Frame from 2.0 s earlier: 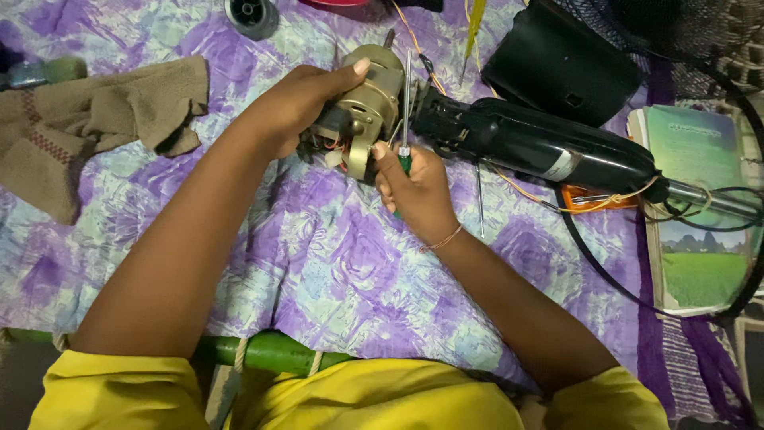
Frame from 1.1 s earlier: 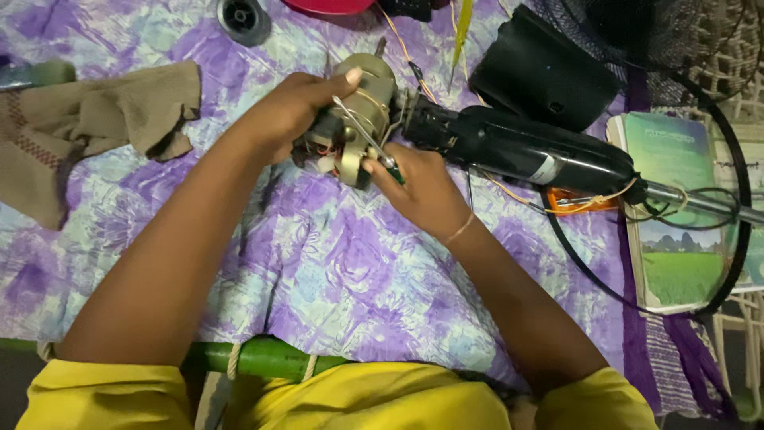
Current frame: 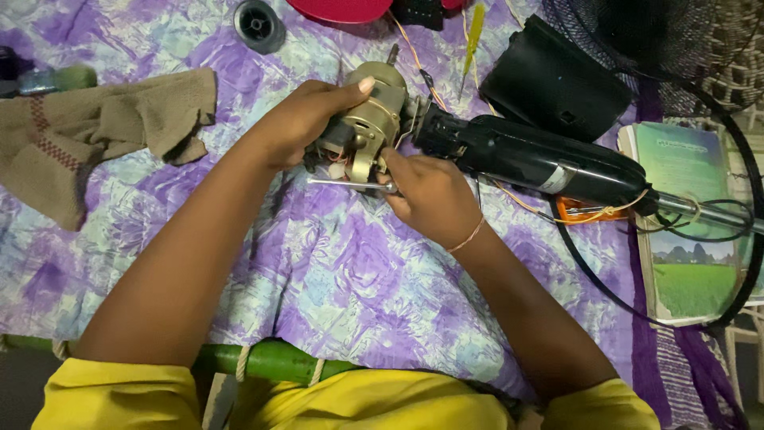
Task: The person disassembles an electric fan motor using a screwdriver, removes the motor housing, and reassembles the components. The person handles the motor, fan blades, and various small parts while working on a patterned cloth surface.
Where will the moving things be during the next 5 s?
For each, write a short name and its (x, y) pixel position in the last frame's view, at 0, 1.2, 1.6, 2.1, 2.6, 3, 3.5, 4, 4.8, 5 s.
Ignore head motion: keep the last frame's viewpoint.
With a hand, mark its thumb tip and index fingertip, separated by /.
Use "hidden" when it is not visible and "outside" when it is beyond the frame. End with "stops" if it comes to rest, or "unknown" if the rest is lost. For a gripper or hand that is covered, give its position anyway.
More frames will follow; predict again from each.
fan motor with attached black stand: (364, 119) (383, 100) (402, 99) (387, 123) (348, 109) (349, 107) (360, 99) (349, 96) (338, 97) (344, 106)
green-handled screwdriver: (370, 186) (550, 160) (531, 207) (554, 170) (573, 154) (600, 274) (548, 220) (597, 210) (607, 215) (627, 221)
left hand: (366, 85)/(370, 120) (393, 110)/(367, 57) (404, 154)/(395, 49) (379, 178)/(400, 56) (366, 159)/(365, 80) (364, 156)/(360, 88) (371, 152)/(367, 75) (365, 151)/(364, 76) (359, 152)/(362, 80) (364, 160)/(362, 79)
right hand: (385, 194)/(384, 156) (545, 184)/(579, 149) (528, 208)/(568, 174) (543, 233)/(554, 168) (548, 234)/(582, 135) (555, 241)/(553, 250) (523, 193)/(528, 213) (595, 165)/(581, 177) (593, 176)/(595, 176) (605, 184)/(609, 180)

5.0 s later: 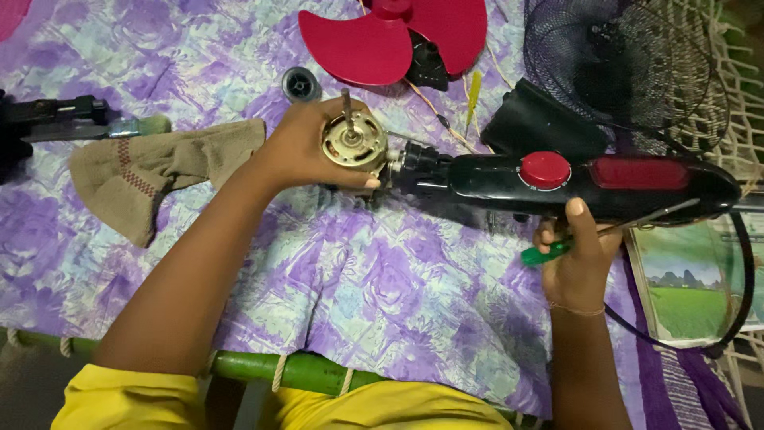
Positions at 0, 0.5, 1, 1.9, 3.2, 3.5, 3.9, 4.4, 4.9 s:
fan motor with attached black stand: (353, 143) (360, 150) (364, 152) (363, 153) (388, 149) (392, 153) (392, 182) (407, 176) (415, 184)
green-handled screwdriver: (597, 234) (574, 232) (570, 235) (569, 236) (493, 245) (492, 253) (487, 252) (492, 238) (501, 240)
left hand: (370, 186)/(368, 123) (376, 193)/(368, 122) (380, 194)/(371, 121) (379, 194)/(370, 130) (385, 191)/(384, 123) (398, 170)/(381, 140) (378, 151)/(384, 202) (387, 147)/(408, 185) (363, 141)/(359, 130)
right hand: (574, 204)/(577, 201) (568, 196)/(557, 202) (576, 197)/(557, 200) (575, 200)/(565, 205) (500, 270)/(488, 239) (495, 271)/(485, 241) (490, 271)/(483, 246) (494, 252)/(495, 228) (500, 259)/(518, 253)

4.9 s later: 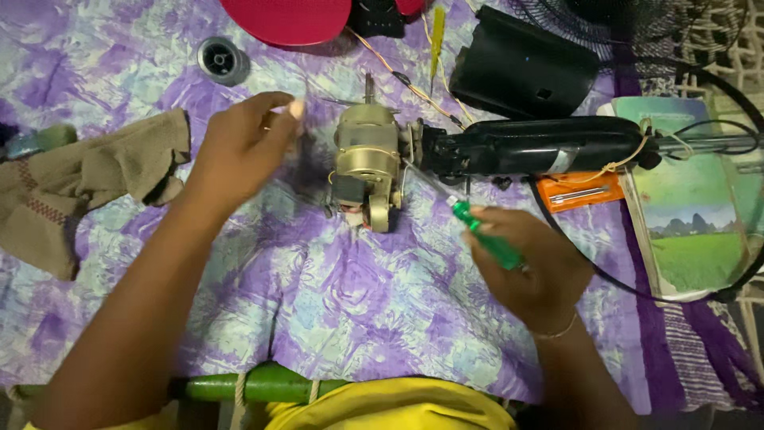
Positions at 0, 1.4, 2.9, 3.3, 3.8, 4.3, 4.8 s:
fan motor with attached black stand: (366, 155) (366, 152) (363, 140) (363, 131) (361, 135) (361, 142) (357, 149)
green-handled screwdriver: (462, 213) (413, 228) (405, 223) (406, 230) (395, 231) (404, 228) (413, 218)
left hand: (290, 116)/(291, 101) (361, 181)/(366, 150) (380, 209)/(403, 193) (379, 216)/(402, 198) (381, 211)/(399, 202) (389, 232)/(410, 201) (396, 223)/(422, 186)
right hand: (463, 233)/(480, 226) (415, 280)/(404, 270) (404, 284)/(395, 273) (417, 284)/(394, 264) (400, 262)/(378, 264) (391, 252)/(390, 272) (406, 244)/(427, 257)

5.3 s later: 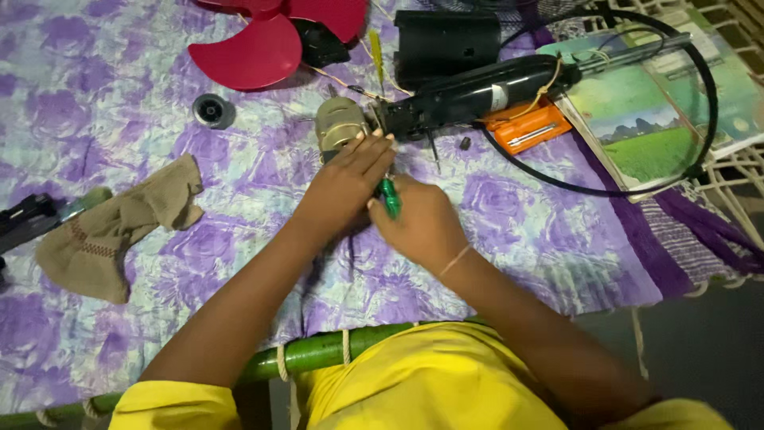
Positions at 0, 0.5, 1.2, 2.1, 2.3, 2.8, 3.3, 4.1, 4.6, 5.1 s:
fan motor with attached black stand: (343, 129) (350, 128) (370, 129) (373, 132) (370, 134) (374, 135) (374, 136) (375, 142) (375, 138) (369, 144)
green-handled screwdriver: (387, 185) (388, 175) (428, 157) (433, 157) (431, 163) (423, 159) (420, 157) (425, 160) (429, 153) (424, 163)
left hand: (377, 185)/(393, 148) (370, 187)/(325, 101) (414, 177)/(331, 113) (398, 163)/(331, 70) (364, 108)/(355, 64) (358, 104)/(357, 90) (359, 102)/(358, 88) (359, 105)/(358, 95) (356, 105)/(359, 98) (353, 111)/(357, 105)
right hand: (376, 203)/(393, 207) (399, 171)/(384, 190) (428, 169)/(444, 175) (449, 161)/(432, 157) (452, 155)/(423, 168) (438, 156)/(433, 179) (429, 157)/(435, 186) (431, 161)/(433, 177) (424, 167)/(438, 170) (439, 160)/(429, 176)

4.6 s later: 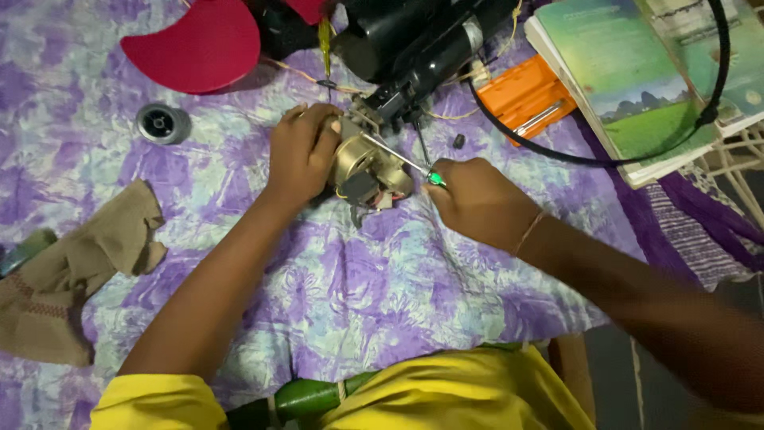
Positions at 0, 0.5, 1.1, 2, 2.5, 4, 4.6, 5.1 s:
fan motor with attached black stand: (362, 161) (356, 167) (368, 163) (352, 166) (350, 165) (337, 164) (343, 162) (345, 157)
green-handled screwdriver: (426, 173) (422, 188) (428, 180) (430, 182) (406, 218) (379, 217) (377, 228) (390, 226)
left hand: (335, 128)/(338, 116) (333, 133)/(336, 123) (340, 131)/(345, 116) (310, 111)/(327, 127) (303, 108)/(327, 128) (308, 186)/(316, 130) (324, 190)/(328, 128) (325, 189)/(326, 131)
right hand: (422, 191)/(438, 191) (440, 183)/(429, 201) (425, 197)/(446, 196) (442, 202)/(442, 180) (427, 233)/(424, 207) (391, 239)/(392, 213) (386, 234)/(381, 240) (418, 220)/(389, 231)

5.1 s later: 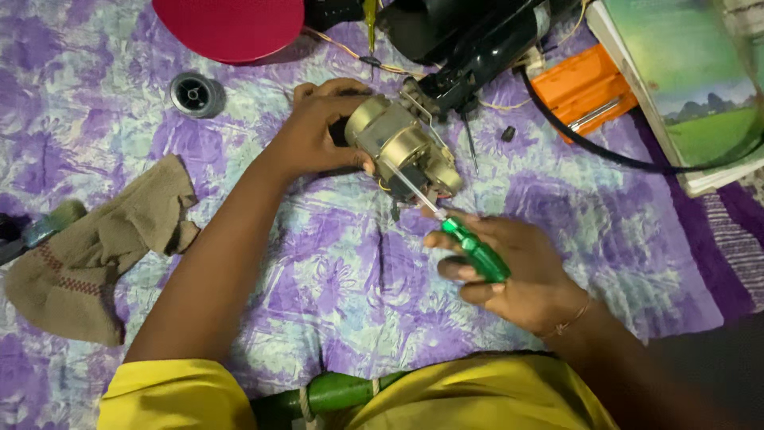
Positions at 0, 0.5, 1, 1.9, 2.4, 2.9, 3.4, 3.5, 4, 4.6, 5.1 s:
green-handled screwdriver: (444, 220) (458, 212) (439, 213) (440, 212) (430, 214) (433, 211) (433, 207) (435, 206) (439, 206) (438, 212) (444, 204)
right hand: (476, 217)/(441, 225) (472, 219)/(447, 235) (455, 221)/(453, 248) (449, 227)/(448, 247) (436, 236)/(451, 256) (445, 222)/(428, 231) (434, 219)/(450, 240) (433, 219)/(447, 232) (440, 219)/(459, 218) (456, 227)/(431, 226) (442, 226)/(452, 209)

